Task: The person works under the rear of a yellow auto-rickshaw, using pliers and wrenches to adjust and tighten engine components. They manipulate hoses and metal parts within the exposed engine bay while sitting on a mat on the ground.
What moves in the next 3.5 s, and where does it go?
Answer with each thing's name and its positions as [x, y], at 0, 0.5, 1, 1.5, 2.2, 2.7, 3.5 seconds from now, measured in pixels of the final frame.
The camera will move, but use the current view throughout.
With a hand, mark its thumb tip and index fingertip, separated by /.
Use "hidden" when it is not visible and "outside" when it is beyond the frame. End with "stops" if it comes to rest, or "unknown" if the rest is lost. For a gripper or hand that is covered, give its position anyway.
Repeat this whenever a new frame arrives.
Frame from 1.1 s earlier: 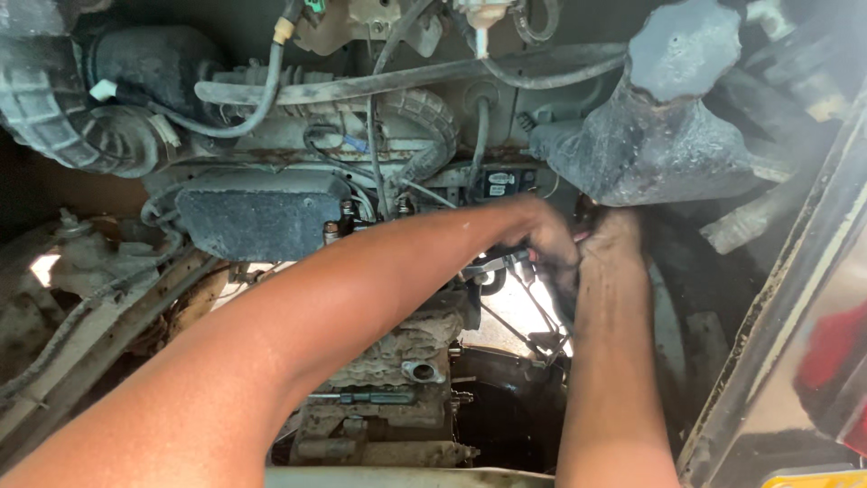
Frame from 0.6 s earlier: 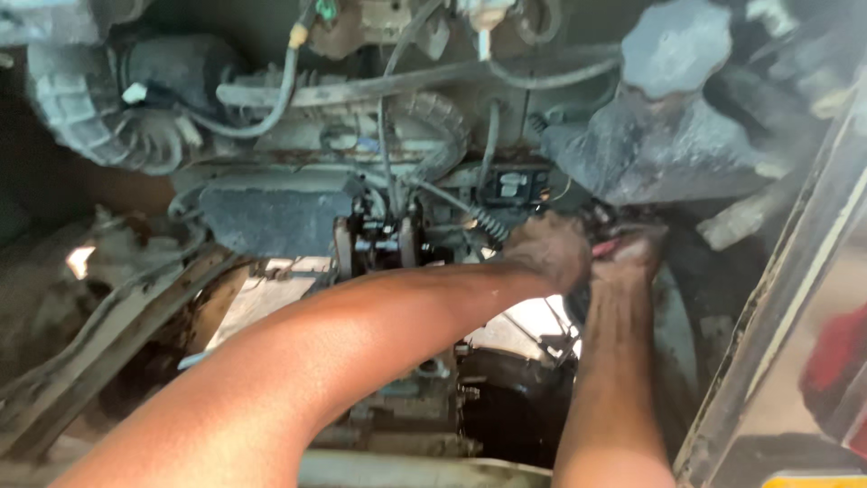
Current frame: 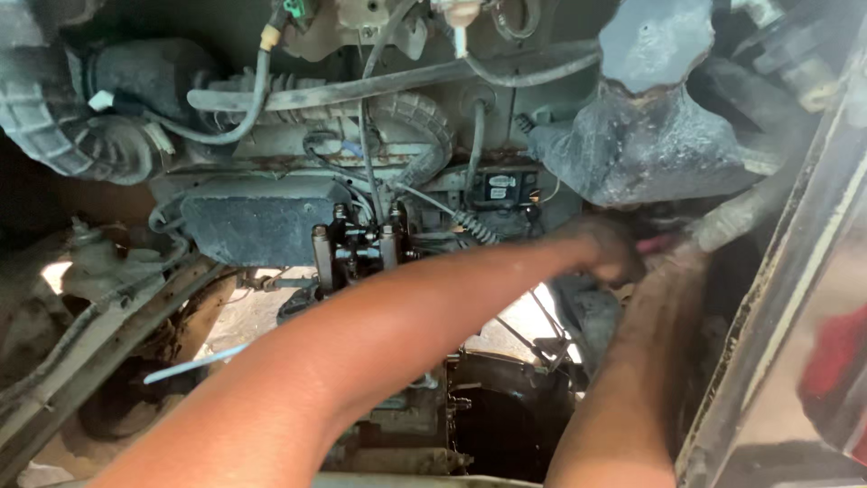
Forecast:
red-handled pliers: [653, 244] [584, 270] [507, 439] outside outside outside outside
small cylindrical metal engine part: hidden hidden [358, 459] outside outside outside hidden
left hand: [634, 276]/[645, 251] [565, 320]/[548, 305] outside/[293, 484] outside outside outside outside
right hand: [652, 186]/[627, 177] [641, 220]/[620, 205] [659, 331]/[663, 315] [765, 433]/[760, 418] outside outside outside

